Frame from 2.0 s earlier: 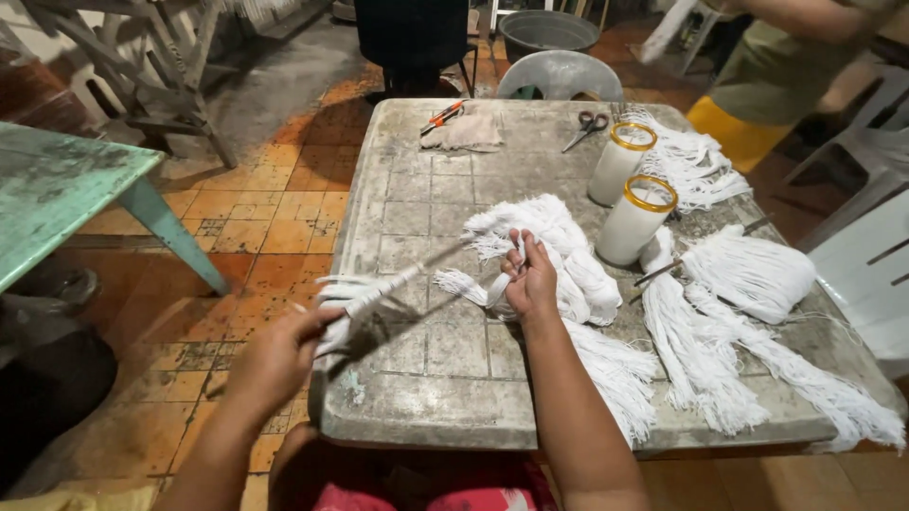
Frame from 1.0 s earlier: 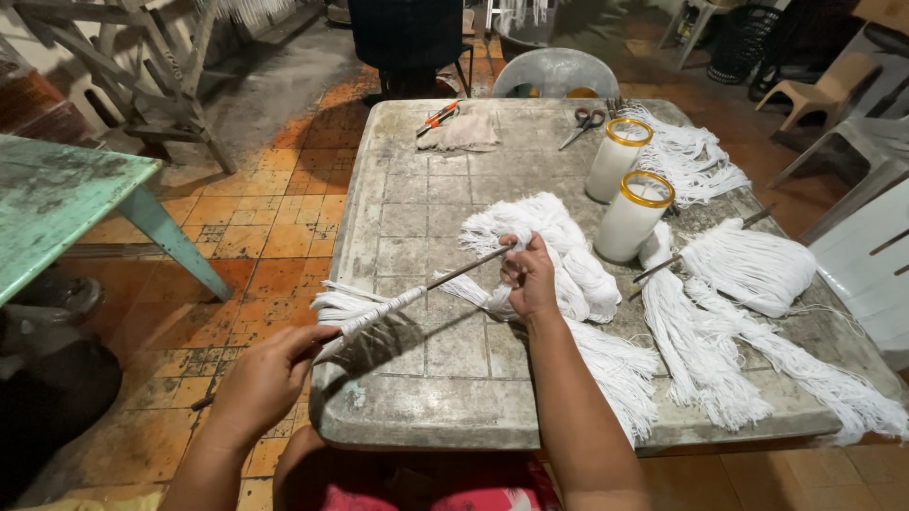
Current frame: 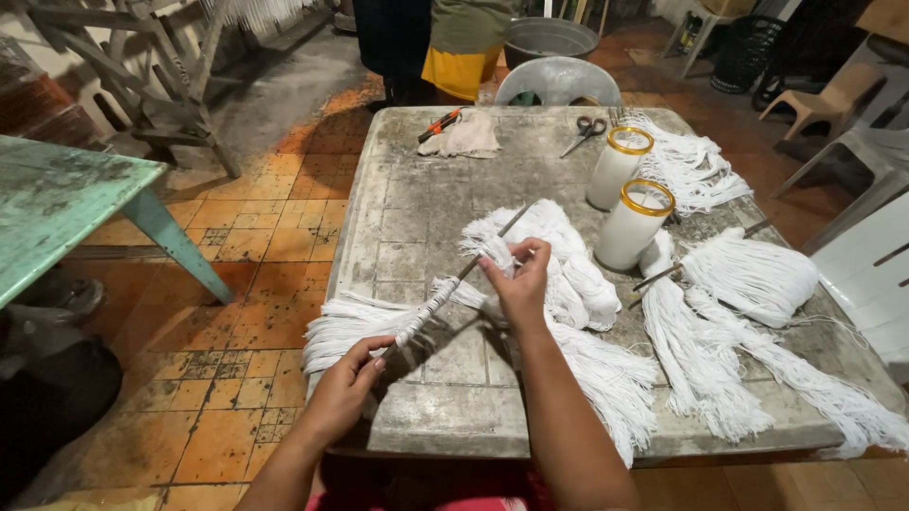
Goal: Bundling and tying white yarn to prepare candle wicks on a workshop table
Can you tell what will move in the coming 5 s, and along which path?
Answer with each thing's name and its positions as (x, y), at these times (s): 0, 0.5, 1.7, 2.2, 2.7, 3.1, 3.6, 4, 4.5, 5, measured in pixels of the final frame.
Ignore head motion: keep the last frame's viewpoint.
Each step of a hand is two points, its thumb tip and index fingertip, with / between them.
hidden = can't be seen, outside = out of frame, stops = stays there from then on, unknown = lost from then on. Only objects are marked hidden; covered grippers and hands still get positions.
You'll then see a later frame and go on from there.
thin rod with looped white yarn: (416, 324) (408, 293) (428, 165) (444, 240) (455, 252) (450, 253) (456, 254) (453, 253) (445, 254) (445, 254)
left hand: (380, 361)/(396, 343) (376, 326)/(373, 330) (395, 180)/(390, 188) (422, 254)/(419, 261) (431, 265)/(432, 269) (427, 265)/(426, 269) (434, 267)/(434, 273) (438, 268)/(434, 272) (432, 274)/(430, 279) (431, 276)/(431, 280)
right hand: (483, 261)/(518, 248) (459, 283)/(468, 242) (461, 288)/(460, 273) (444, 290)/(447, 282) (464, 275)/(464, 277) (466, 270)/(465, 270) (433, 289)/(444, 285) (432, 290)/(443, 281) (434, 290)/(449, 282) (444, 282)/(445, 279)

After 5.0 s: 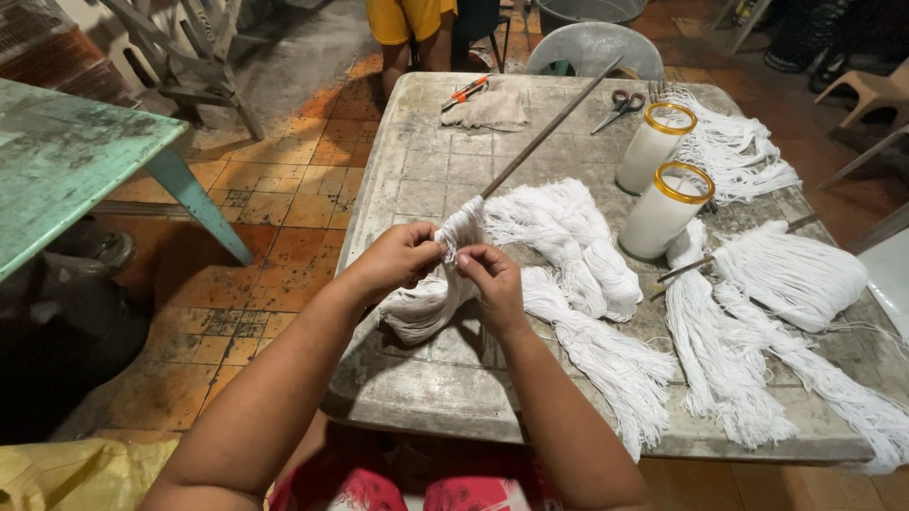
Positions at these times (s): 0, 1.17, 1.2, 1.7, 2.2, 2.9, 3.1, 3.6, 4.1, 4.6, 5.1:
thin rod with looped white yarn: (460, 226) (452, 225) (452, 225) (460, 253) (460, 251) (466, 256) (469, 261) (425, 93) (450, 186) (449, 202) (449, 202)
left hand: (444, 247)/(443, 251) (439, 247)/(437, 251) (438, 246)/(436, 251) (435, 270)/(423, 277) (435, 270)/(426, 277) (441, 268)/(434, 267) (458, 264)/(450, 261) (405, 84)/(411, 60) (460, 210)/(459, 222) (504, 272)/(507, 267) (503, 285)/(506, 278)
right hand: (458, 255)/(458, 251) (464, 257)/(468, 253) (460, 260)/(465, 256) (500, 233)/(499, 233) (490, 241)/(495, 235) (508, 230)/(478, 235) (487, 241)/(472, 221) (439, 306)/(437, 295) (431, 351)/(425, 336) (586, 216)/(577, 211) (587, 227)/(582, 228)

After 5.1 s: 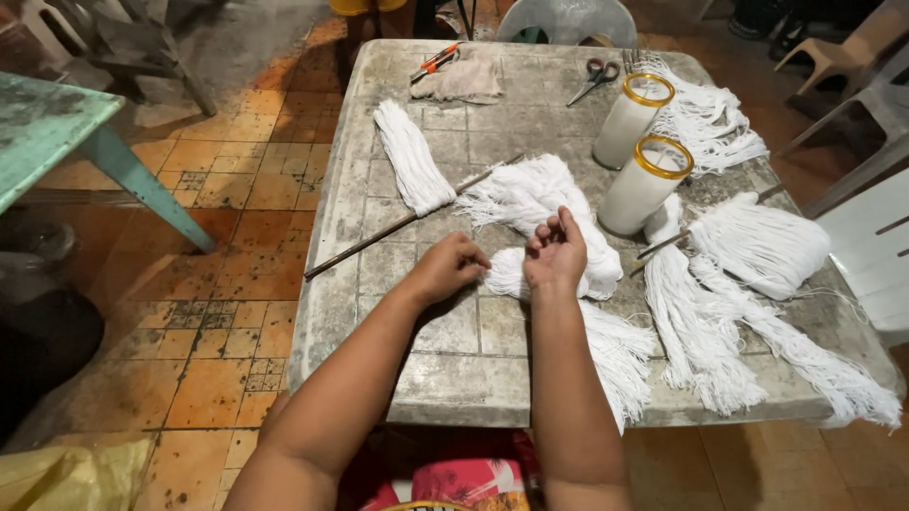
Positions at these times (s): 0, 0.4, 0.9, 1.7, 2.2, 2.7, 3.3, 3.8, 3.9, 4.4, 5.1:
loose white yarn strands: hidden (502, 267) (216, 150) (435, 268) (409, 207) (478, 243) (465, 227) (438, 274) (430, 283) (430, 282) (423, 255)
left hand: (484, 274)/(486, 266) (497, 285)/(493, 278) (154, 139)/(174, 156) (435, 227)/(435, 228) (242, 209)/(258, 213) (335, 190)/(335, 189) (479, 222)/(502, 208) (386, 308)/(378, 316) (361, 321)/(355, 323) (360, 307)/(356, 300) (351, 317)/(343, 308)
right hand: (568, 210)/(562, 210) (550, 212)/(548, 218) (544, 209)/(543, 213) (437, 243)/(438, 241) (574, 200)/(567, 199) (598, 197)/(594, 198) (466, 238)/(463, 241) (498, 227)/(500, 230) (501, 227)/(502, 230) (495, 226)/(499, 227) (508, 207)/(504, 211)

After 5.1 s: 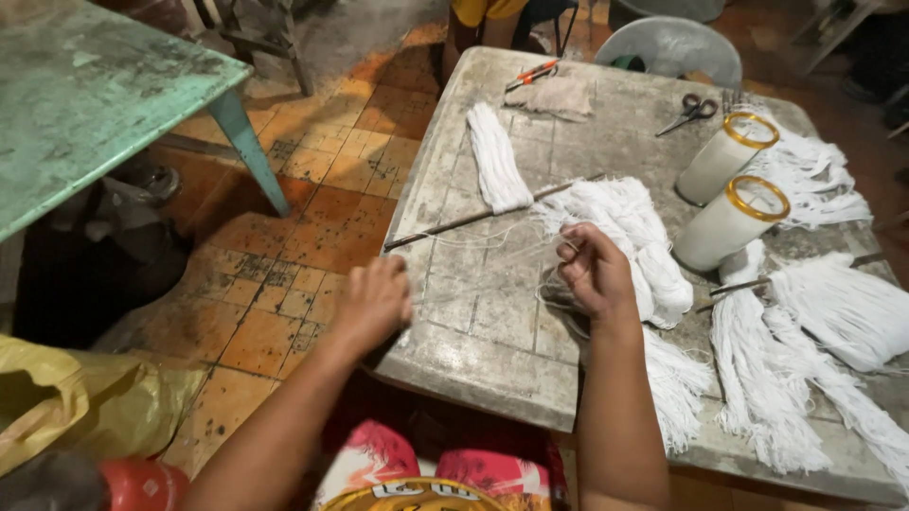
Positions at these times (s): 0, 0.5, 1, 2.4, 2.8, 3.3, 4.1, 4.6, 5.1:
loose white yarn strands: (486, 260) (466, 244) (546, 229) (530, 236) (534, 240) (538, 241) (537, 234) (510, 220) (532, 234)
left hand: (405, 304)/(399, 294) (429, 250)/(424, 237) (550, 226)/(550, 235) (528, 240)/(527, 236) (532, 241)/(529, 235) (537, 240)/(537, 231) (495, 240)/(490, 240) (467, 197)/(468, 201) (527, 233)/(529, 229)
right hand: (579, 229)/(574, 232) (507, 249)/(511, 248) (537, 240)/(535, 232) (536, 239)/(534, 242) (534, 240)/(540, 237) (573, 229)/(562, 241) (589, 247)/(601, 205) (539, 234)/(536, 236) (539, 241)/(542, 238)

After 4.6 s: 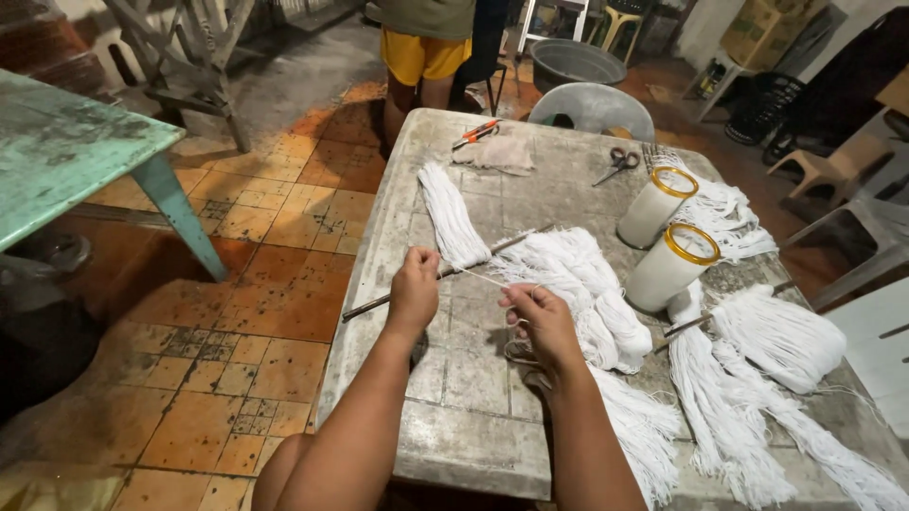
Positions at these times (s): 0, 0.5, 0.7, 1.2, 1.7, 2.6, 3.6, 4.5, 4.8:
loose white yarn strands: (479, 277) (503, 290) (505, 286) (510, 291) (511, 288) (488, 320) (455, 337) (469, 305) (447, 305)
left hand: (434, 256)/(434, 260) (499, 290)/(500, 286) (498, 286)/(498, 279) (500, 288)/(503, 282) (505, 289)/(507, 285) (439, 337)/(427, 341) (398, 325)/(393, 326) (392, 346)/(384, 331) (359, 332)/(346, 325)
right hand: (510, 290)/(507, 291) (510, 297)/(513, 293) (517, 299)/(517, 286) (528, 284)/(524, 291) (525, 286)/(523, 289) (566, 284)/(561, 298) (553, 282)/(547, 291) (572, 270)/(568, 274) (502, 288)/(507, 285)

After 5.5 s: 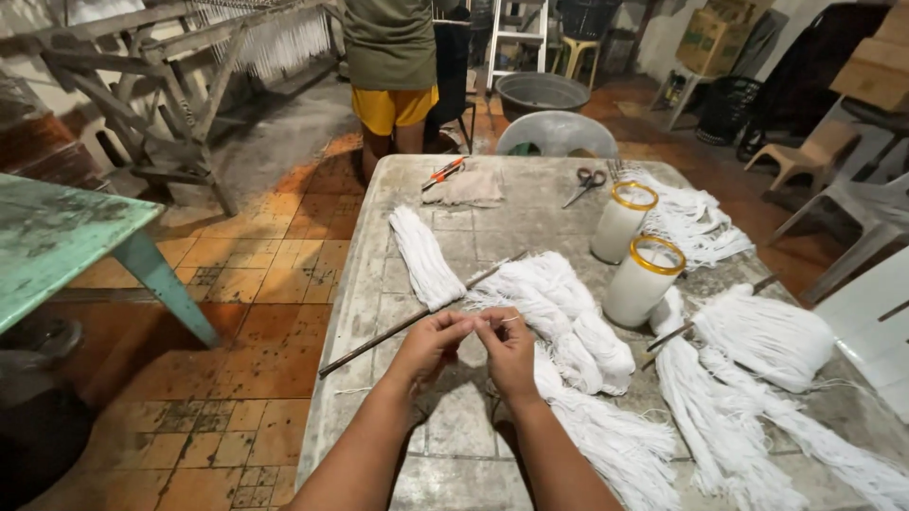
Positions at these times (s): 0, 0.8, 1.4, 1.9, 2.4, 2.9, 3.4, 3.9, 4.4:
loose white yarn strands: (479, 321) (476, 314) (485, 316) (495, 315) (479, 344) (571, 374) (489, 330) (490, 333) (456, 295)
left hand: (475, 322)/(475, 319) (473, 314)/(469, 307) (483, 316)/(482, 312) (487, 317)/(484, 309) (494, 328)/(495, 319) (511, 365)/(494, 366) (424, 282)/(427, 292) (490, 308)/(491, 302) (362, 263)/(355, 277)
right hand: (476, 319)/(480, 317) (479, 318)/(479, 318) (485, 316)/(491, 308) (518, 301)/(511, 310) (489, 328)/(493, 328) (739, 334)/(797, 314) (538, 313)/(541, 305) (501, 328)/(498, 319) (524, 309)/(518, 310)

